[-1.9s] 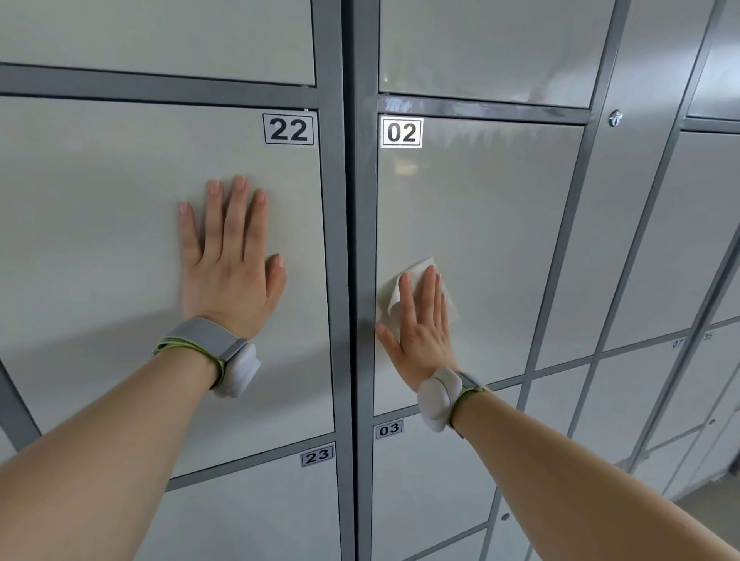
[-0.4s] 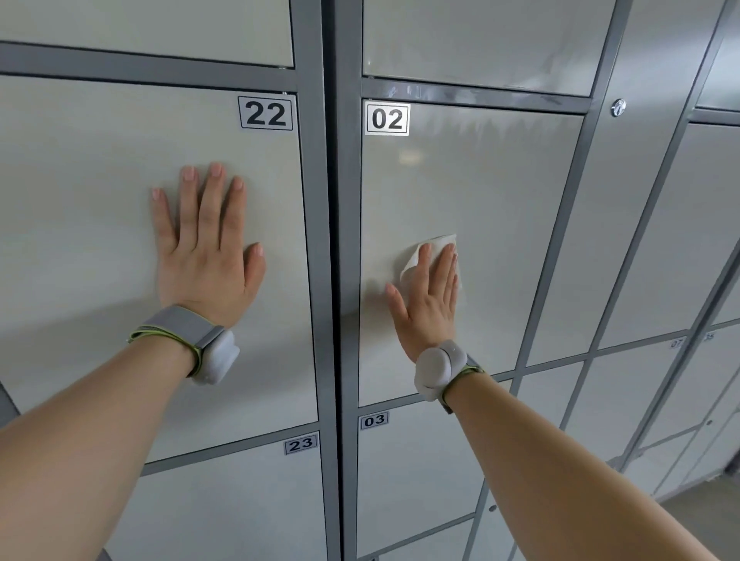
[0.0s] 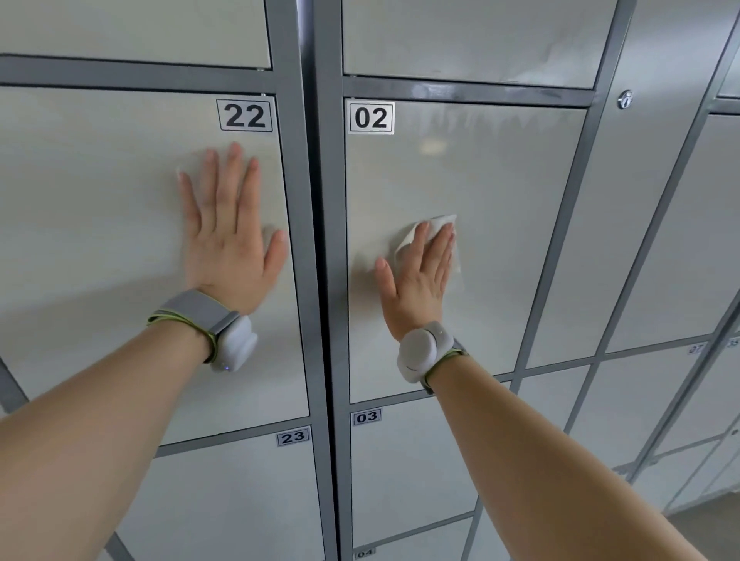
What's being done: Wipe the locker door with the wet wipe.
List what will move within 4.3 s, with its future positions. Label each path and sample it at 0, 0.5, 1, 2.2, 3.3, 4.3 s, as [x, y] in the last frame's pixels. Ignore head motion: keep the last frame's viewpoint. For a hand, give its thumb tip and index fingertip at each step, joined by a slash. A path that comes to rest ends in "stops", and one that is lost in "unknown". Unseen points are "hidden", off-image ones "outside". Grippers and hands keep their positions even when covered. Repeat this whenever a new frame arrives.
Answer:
white wet wipe: [428, 243] [453, 255] [468, 232] [486, 231] [510, 234] [536, 210]
left hand: [277, 216]/[244, 153] [328, 215]/[286, 153] stops
right hand: [377, 253]/[427, 222] [404, 260]/[454, 238] [418, 239]/[467, 215] [442, 235]/[489, 212] [473, 232]/[519, 216] [495, 205]/[538, 180]

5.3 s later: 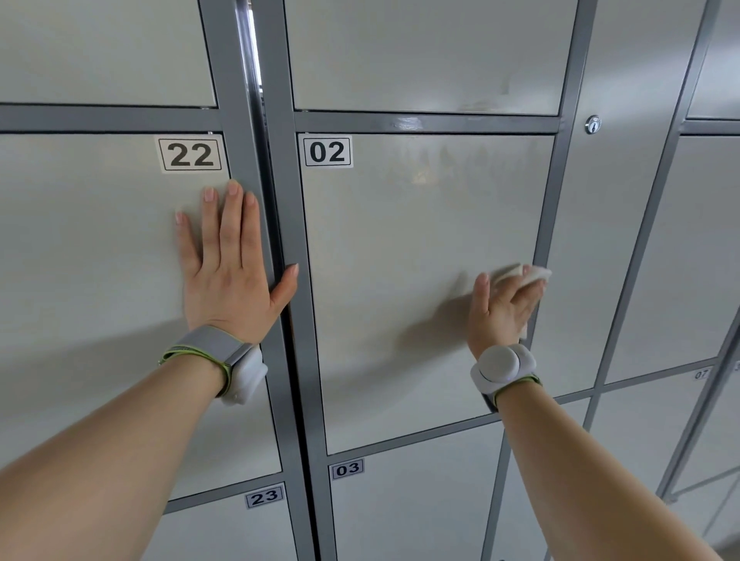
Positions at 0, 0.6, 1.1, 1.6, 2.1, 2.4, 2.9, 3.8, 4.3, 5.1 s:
white wet wipe: [519, 289] [502, 306] [489, 328] [461, 328] [423, 319] [435, 340] [418, 353] [352, 348] [328, 340] [347, 382]
left hand: [287, 252]/[239, 190] [286, 250]/[238, 190] [286, 249]/[238, 191] [287, 257]/[241, 194] [287, 266]/[250, 199] [288, 269]/[254, 201] [270, 273]/[251, 207] [211, 273]/[200, 205] [210, 276]/[201, 208] [208, 277]/[203, 211]
right hand: [479, 271]/[525, 267] [458, 297]/[506, 290] [446, 321]/[495, 311] [415, 321]/[467, 307] [377, 314]/[434, 294] [394, 321]/[443, 318] [376, 332]/[430, 333] [301, 351]/[368, 321] [274, 350]/[341, 310] [298, 376]/[358, 354]

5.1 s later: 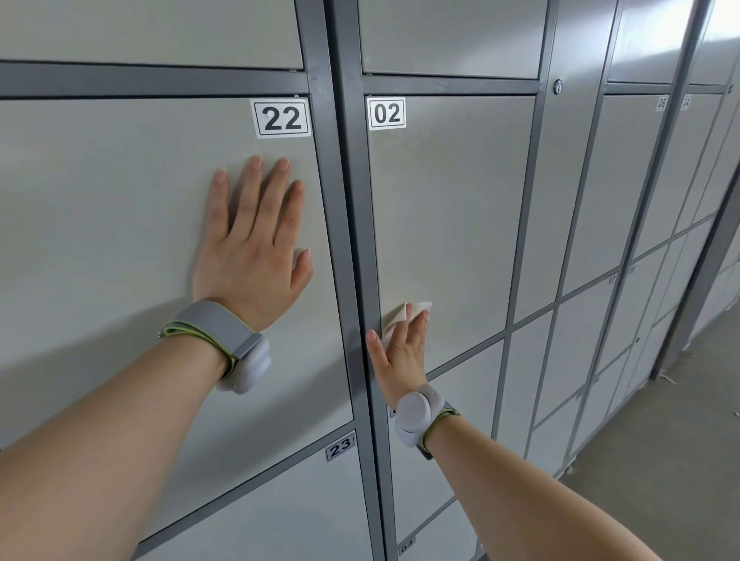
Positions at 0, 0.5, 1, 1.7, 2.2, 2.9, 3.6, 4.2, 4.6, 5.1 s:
white wet wipe: [406, 324] [396, 330] [403, 345] [408, 352] [406, 361] [405, 339] [413, 318] [430, 329] [438, 323] [443, 308]
left hand: [295, 240]/[286, 176] [296, 242]/[287, 178] [296, 242]/[287, 178] [297, 241]/[290, 178] [293, 240]/[289, 179] [293, 239]/[288, 178] [342, 249]/[333, 186] [351, 248]/[345, 193] stops
right hand: [364, 327]/[404, 301] [361, 350]/[397, 308] [364, 356]/[403, 322] [373, 341]/[410, 332] [379, 348]/[413, 345] [378, 327]/[408, 321] [385, 310]/[416, 296] [402, 324]/[432, 310] [410, 315]/[438, 307] [416, 302]/[442, 293]

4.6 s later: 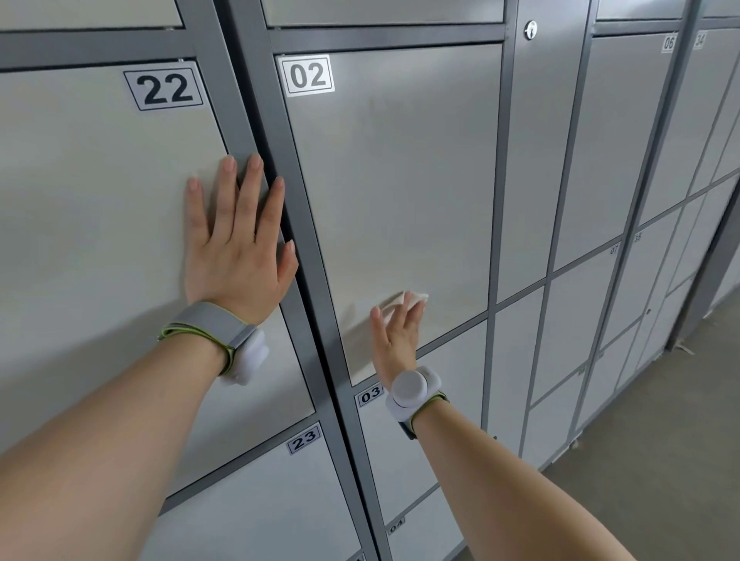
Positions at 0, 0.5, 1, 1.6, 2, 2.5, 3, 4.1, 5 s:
white wet wipe: [401, 309] [407, 293] [421, 318] [423, 301] [433, 326] [440, 321] [442, 307] [470, 307] [463, 258]
left hand: [282, 234]/[270, 172] [281, 234]/[274, 173] [283, 232]/[281, 174] [281, 232]/[278, 173] [281, 230]/[266, 165] [281, 230]/[265, 165] [285, 230]/[261, 165] [333, 238]/[278, 174] [329, 238]/[274, 175]
right hand: [367, 303]/[405, 291] [373, 289]/[409, 276] [390, 305]/[426, 301] [392, 294]/[427, 284] [409, 309]/[442, 310] [413, 311]/[447, 306] [413, 304]/[445, 291] [442, 300]/[472, 293] [439, 262]/[460, 243]

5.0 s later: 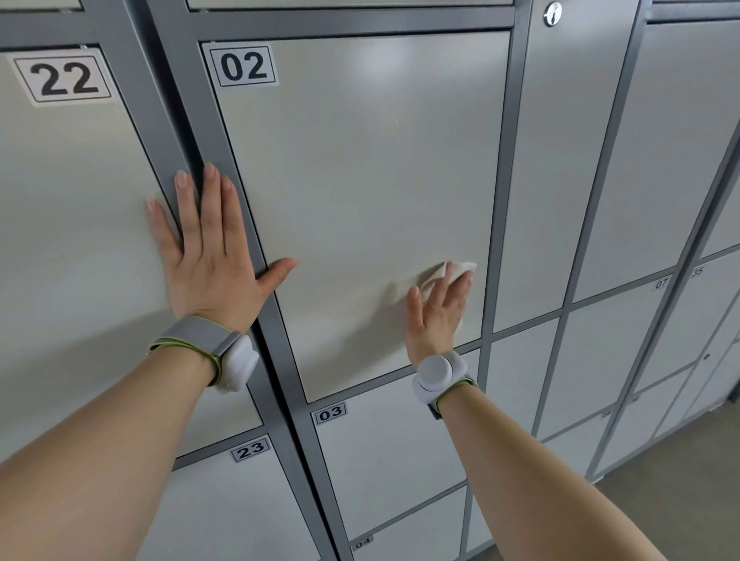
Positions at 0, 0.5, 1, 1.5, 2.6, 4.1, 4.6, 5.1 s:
white wet wipe: [446, 281] [463, 299] [467, 293] [474, 256] [460, 343] [279, 384] [221, 320] [175, 171]
left hand: [285, 246]/[215, 176] [286, 246]/[213, 175] [285, 246]/[214, 176] [285, 246]/[214, 175] [274, 242]/[216, 176] outside outside outside
right hand: [412, 284]/[449, 263] [430, 286]/[471, 285] [432, 292]/[468, 277] [443, 252]/[480, 239] [441, 325]/[472, 323] [247, 375]/[310, 358] [167, 346]/[221, 283] [98, 213]/[155, 141]

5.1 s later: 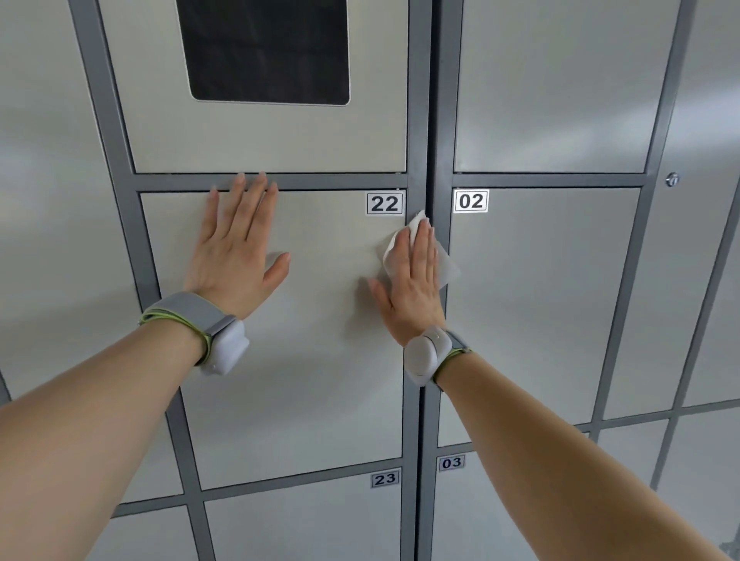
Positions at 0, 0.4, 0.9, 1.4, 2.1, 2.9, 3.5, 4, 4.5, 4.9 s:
white wet wipe: [419, 253] [417, 162] [411, 80] [400, 42] outside outside outside outside outside outside
left hand: [286, 246]/[267, 184] [287, 194]/[262, 130] [266, 92]/[238, 27] [261, 84]/[235, 22] [240, 11]/outside outside outside outside outside outside
right hand: [373, 273]/[404, 233] [369, 184]/[396, 137] [360, 112]/[384, 57] [357, 84]/[351, 27] [348, 10]/outside outside outside outside outside outside

